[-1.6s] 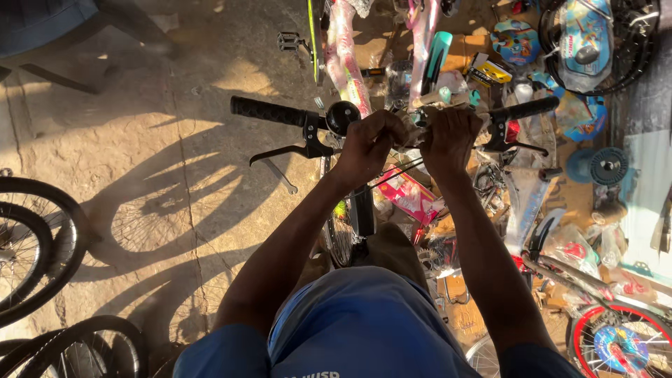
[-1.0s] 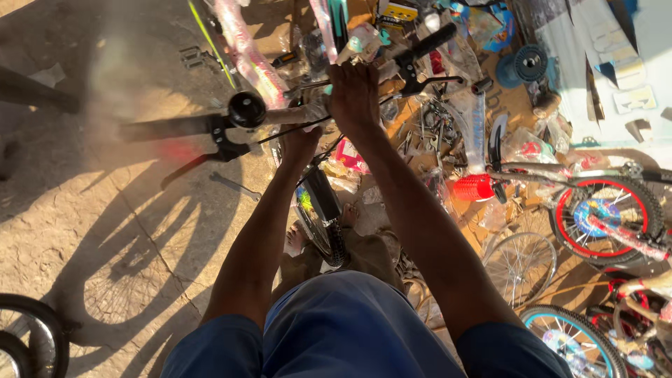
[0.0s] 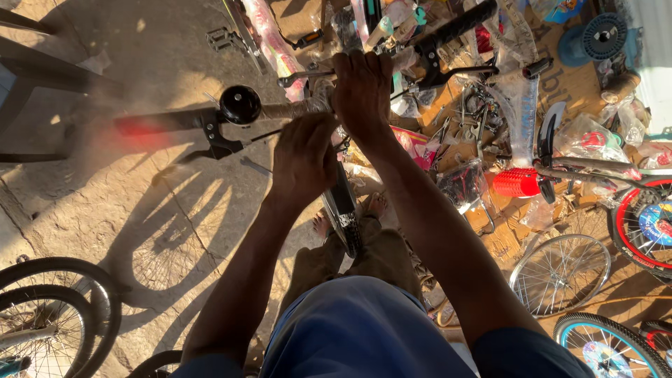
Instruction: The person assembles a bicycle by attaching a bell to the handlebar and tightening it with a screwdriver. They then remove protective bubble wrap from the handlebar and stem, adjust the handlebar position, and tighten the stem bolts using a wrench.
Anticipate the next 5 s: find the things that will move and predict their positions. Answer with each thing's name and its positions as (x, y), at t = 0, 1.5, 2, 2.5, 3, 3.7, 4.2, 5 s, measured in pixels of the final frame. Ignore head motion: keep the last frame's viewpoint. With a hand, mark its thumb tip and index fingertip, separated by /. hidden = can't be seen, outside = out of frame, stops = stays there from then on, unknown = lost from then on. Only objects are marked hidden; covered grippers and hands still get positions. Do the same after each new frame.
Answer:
pink plastic-wrapped bicycle with bell: (294, 79) hidden hidden hidden (321, 37) (286, 68) (281, 74) (275, 84)
ratchet wrench with black handle: (313, 73) (483, 148) (479, 141) (451, 156) (391, 188) (387, 158) stops
large silver open-end spanner: hidden (472, 140) (467, 140) (437, 161) (363, 159) (352, 119) (338, 130) (346, 120)
right hand: (340, 79)/(338, 72) (479, 157)/(480, 155) (471, 154)/(473, 150) (431, 174)/(434, 172) (376, 174)/(375, 179) (352, 122)/(358, 133) (336, 137)/(339, 144) (356, 127)/(362, 139)

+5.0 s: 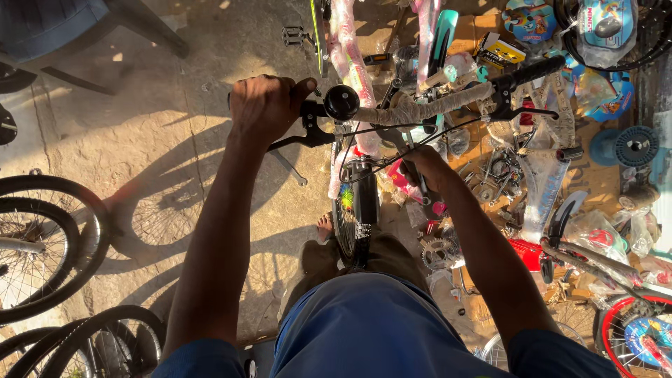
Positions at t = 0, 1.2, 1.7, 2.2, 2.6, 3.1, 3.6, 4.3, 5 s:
pink plastic-wrapped bicycle with bell: (361, 92) (348, 92) (369, 97) (363, 90) (347, 86) (339, 77) (349, 83) (363, 88) (364, 91)
ratchet wrench with black handle: (422, 187) (386, 195) (427, 191) (474, 187) (410, 1) outside (373, 42) (384, 31) (376, 92)
large silver open-end spanner: (397, 142) (386, 150) (405, 227) hidden hidden hidden hidden (414, 231) (414, 231)
left hand: (315, 87)/(284, 111) (295, 100)/(282, 121) (275, 91)/(255, 110) (277, 90)/(261, 118) (294, 95)/(284, 124) (299, 99)/(293, 124) (297, 100)/(287, 126) (386, 138)/(379, 126) (390, 145)/(388, 143)
right hand: (402, 151)/(404, 163) (378, 153)/(380, 163) (415, 230)/(417, 233) (468, 187)/(468, 180) (408, 19)/(398, 8) (363, 8)/(364, 16) (371, 44)/(372, 42) (385, 43)/(374, 31) (376, 77)/(377, 77)

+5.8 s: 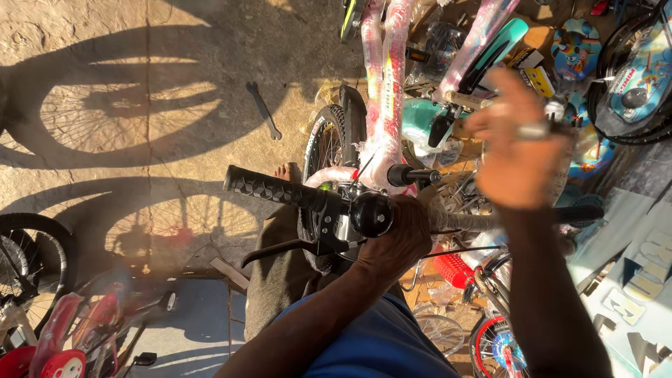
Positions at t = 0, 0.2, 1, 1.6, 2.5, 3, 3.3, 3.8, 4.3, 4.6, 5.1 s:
pink plastic-wrapped bicycle with bell: (385, 139) (376, 136) (362, 149) (356, 142) (349, 146) (336, 124) (334, 128) (345, 137) (370, 135) (380, 133) (377, 129)
ratchet wrench with black handle: (541, 130) (422, 122) (384, 134) (379, 142) (451, 187) (410, 162) (349, 137) (374, 145) (400, 152) (392, 139) (414, 131)
left hand: (405, 220)/(399, 202) (396, 219)/(389, 201) (374, 217)/(371, 207) (343, 196)/(340, 191) (338, 186)/(332, 182) (309, 177)/(299, 180) (315, 184)/(308, 183) (344, 202)/(350, 178) (383, 215)/(372, 180) (377, 215)/(395, 160) (373, 213)/(397, 153)
right hand: (461, 115)/(459, 95) (399, 118)/(401, 105) (381, 122)/(388, 115) (373, 148)/(382, 141) (446, 175)/(456, 180) (404, 166)/(409, 152) (341, 147)/(352, 133) (427, 140)/(431, 125) (406, 156)/(402, 144) (403, 140)/(398, 129) (402, 151)/(406, 144)

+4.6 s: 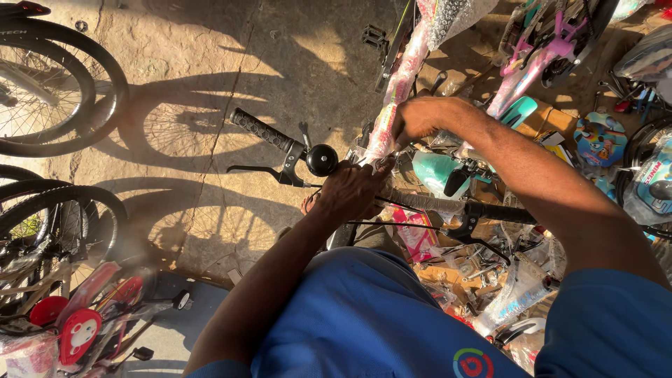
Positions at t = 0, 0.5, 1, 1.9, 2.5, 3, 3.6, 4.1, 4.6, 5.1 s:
pink plastic-wrapped bicycle with bell: (382, 136) (381, 134) (385, 136) (388, 139) (391, 146) (389, 140) (380, 134) (380, 143) (325, 72) (300, 83)
ratchet wrench with black handle: (395, 150) (413, 148) (415, 155) (409, 167) (407, 157) (404, 165) (467, 176) (468, 197) (398, 157) (324, 115)
left hand: (374, 204)/(391, 157) (371, 201)/(393, 152) (381, 200)/(393, 152) (386, 198)/(379, 186) (387, 201)/(398, 166) (382, 207)/(381, 180) (363, 206)/(349, 181) (338, 166)/(343, 174) (250, 60)/(250, 70) (208, 64)/(205, 73)
right hand: (402, 150)/(401, 145) (402, 160)/(407, 159) (408, 159)/(415, 175) (404, 163)/(416, 173) (408, 161)/(409, 155) (403, 164)/(408, 169) (465, 179)/(467, 173) (467, 198)/(473, 194) (384, 138)/(386, 130) (315, 119)/(319, 115)

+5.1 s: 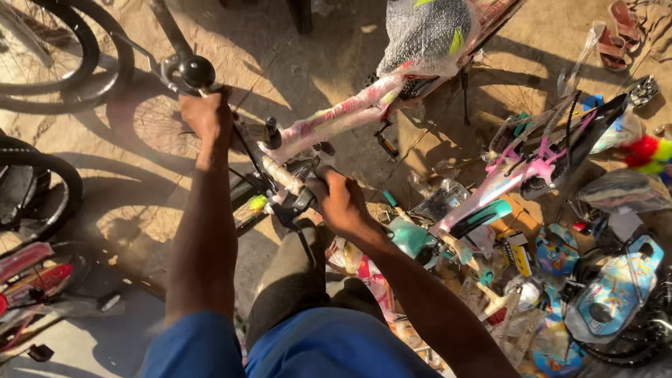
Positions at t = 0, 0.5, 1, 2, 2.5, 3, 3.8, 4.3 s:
pink plastic-wrapped bicycle with bell: (304, 131) (268, 123) (267, 124) (293, 155) (299, 171) (295, 182) (299, 171) (289, 171)
ratchet wrench with black handle: (320, 173) (292, 139) (261, 74) (356, 101) (358, 114) (273, 173) (255, 163) (271, 150)
left hand: (218, 82)/(212, 89) (175, 94)/(155, 99) (191, 114)/(170, 115) (306, 249)/(293, 270) (322, 282)/(321, 299) (327, 296)/(326, 306) (268, 204)/(239, 237) (262, 191)/(251, 227)
right hand: (310, 176)/(315, 171) (284, 148)/(282, 145) (266, 76)/(259, 75) (359, 99)/(356, 100) (362, 109)/(359, 108) (276, 169)/(275, 170) (257, 170)/(259, 168) (275, 147)/(285, 140)

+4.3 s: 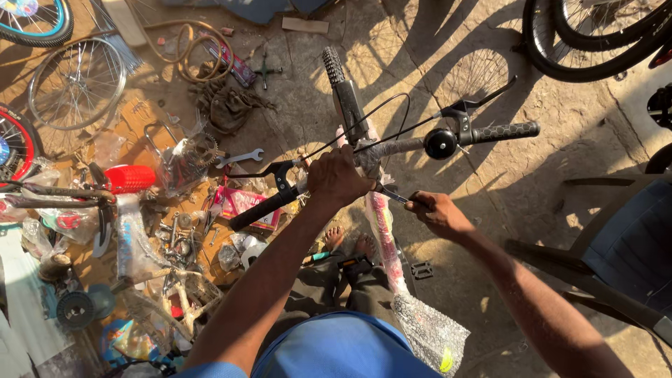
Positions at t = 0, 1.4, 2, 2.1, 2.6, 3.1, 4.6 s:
pink plastic-wrapped bicycle with bell: (380, 215) (360, 211) (358, 206) (360, 207) (376, 208) (378, 212) (400, 211)
ratchet wrench with black handle: (404, 200) (386, 200) (385, 207) (376, 211) (364, 216) (391, 200) (425, 212)
left hand: (373, 185)/(346, 159) (366, 185)/(334, 159) (361, 178)/(328, 158) (361, 178)/(328, 157) (366, 187)/(336, 151) (370, 171)/(332, 155) (389, 184)/(387, 131)
right hand: (406, 206)/(408, 215) (387, 205)/(390, 220) (392, 214)/(401, 236) (383, 221)/(386, 240) (369, 225)/(360, 244) (400, 209)/(406, 221) (439, 225)/(432, 230)

